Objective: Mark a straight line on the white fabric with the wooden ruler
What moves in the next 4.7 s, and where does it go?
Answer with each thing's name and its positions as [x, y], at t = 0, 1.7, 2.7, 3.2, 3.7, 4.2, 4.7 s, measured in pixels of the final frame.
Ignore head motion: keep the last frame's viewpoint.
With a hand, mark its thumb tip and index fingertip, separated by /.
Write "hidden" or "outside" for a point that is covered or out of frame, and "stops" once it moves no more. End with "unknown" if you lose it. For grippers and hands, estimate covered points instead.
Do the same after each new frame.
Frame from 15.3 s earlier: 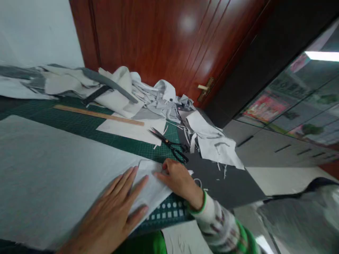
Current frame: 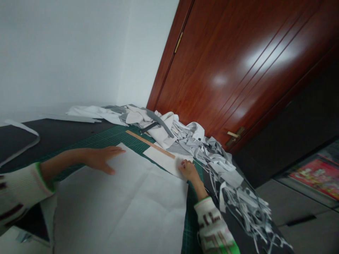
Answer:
wooden ruler: [150, 144] [144, 164] [142, 165] [141, 164] [147, 166] [147, 165] [147, 164]
left hand: [114, 170]/[123, 151] [108, 167]/[115, 152] [122, 185]/[134, 162] [122, 182]/[135, 161] [129, 171]/[136, 158] [127, 179]/[136, 161] [139, 184]/[149, 170]
right hand: [181, 167]/[181, 164] [171, 182]/[171, 187] [170, 186]/[166, 177] [170, 185]/[166, 178] [174, 187]/[169, 179] stops

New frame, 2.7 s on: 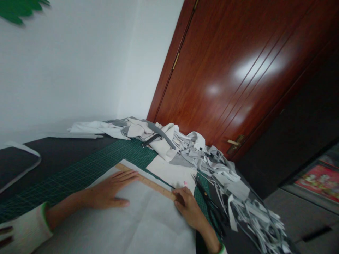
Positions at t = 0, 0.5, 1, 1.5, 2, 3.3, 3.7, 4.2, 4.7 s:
wooden ruler: [147, 182] [146, 180] [153, 183] [152, 181] stops
left hand: [128, 205]/[139, 178] [127, 202]/[139, 177] [134, 189]/[140, 173] [132, 199]/[140, 177] [144, 203]/[154, 186] [143, 196]/[154, 185] [142, 195]/[154, 184] [148, 189]/[156, 182] [144, 191]/[155, 183]
right hand: [178, 203]/[172, 194] [177, 202]/[172, 194] [181, 205]/[176, 195] [181, 204]/[176, 196] [182, 203]/[177, 195] [183, 212]/[179, 200] [184, 202]/[180, 197] [186, 200]/[184, 195] [192, 203]/[187, 197]

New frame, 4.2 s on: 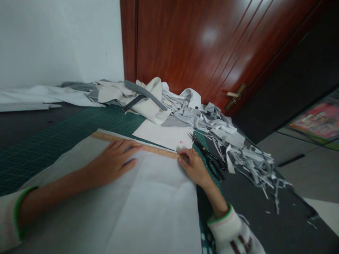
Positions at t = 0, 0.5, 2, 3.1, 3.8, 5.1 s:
wooden ruler: [138, 146] [137, 146] [136, 148] [127, 147] [130, 147] [134, 147]
small pink tailor's chalk: [182, 142] [182, 142] [139, 130] [98, 132] [110, 135] [133, 140]
left hand: [133, 155]/[142, 146] [127, 158]/[140, 147] [124, 161]/[133, 148] [124, 164]/[121, 149] [124, 165]/[122, 147] [124, 162]/[131, 147]
right hand: [179, 157]/[177, 153] [186, 159]/[181, 154] [136, 136]/[141, 136] [99, 133]/[100, 135] [113, 136]/[113, 138] [135, 142]/[136, 144]

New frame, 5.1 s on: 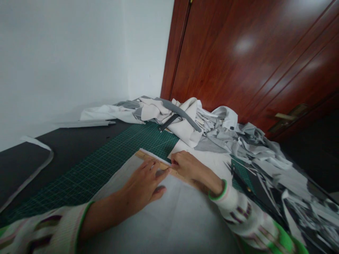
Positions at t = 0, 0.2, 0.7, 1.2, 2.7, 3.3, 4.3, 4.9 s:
wooden ruler: [172, 171] [172, 171] [175, 173] [178, 174] stops
small pink tailor's chalk: [172, 164] [179, 166] hidden hidden hidden hidden hidden hidden
left hand: [162, 187]/[169, 171] [162, 187]/[169, 170] [169, 189]/[176, 177] [179, 196]/[183, 178] [186, 176]/[186, 179] [190, 180]/[194, 180] [192, 195]/[202, 186] [190, 185]/[202, 184]
right hand: [173, 165]/[173, 167] [181, 168]/[180, 171] [185, 169]/[184, 172] [186, 172]/[189, 175] [203, 178]/[203, 181] [201, 179]/[203, 182] [213, 181]/[213, 185] [217, 182]/[215, 185]

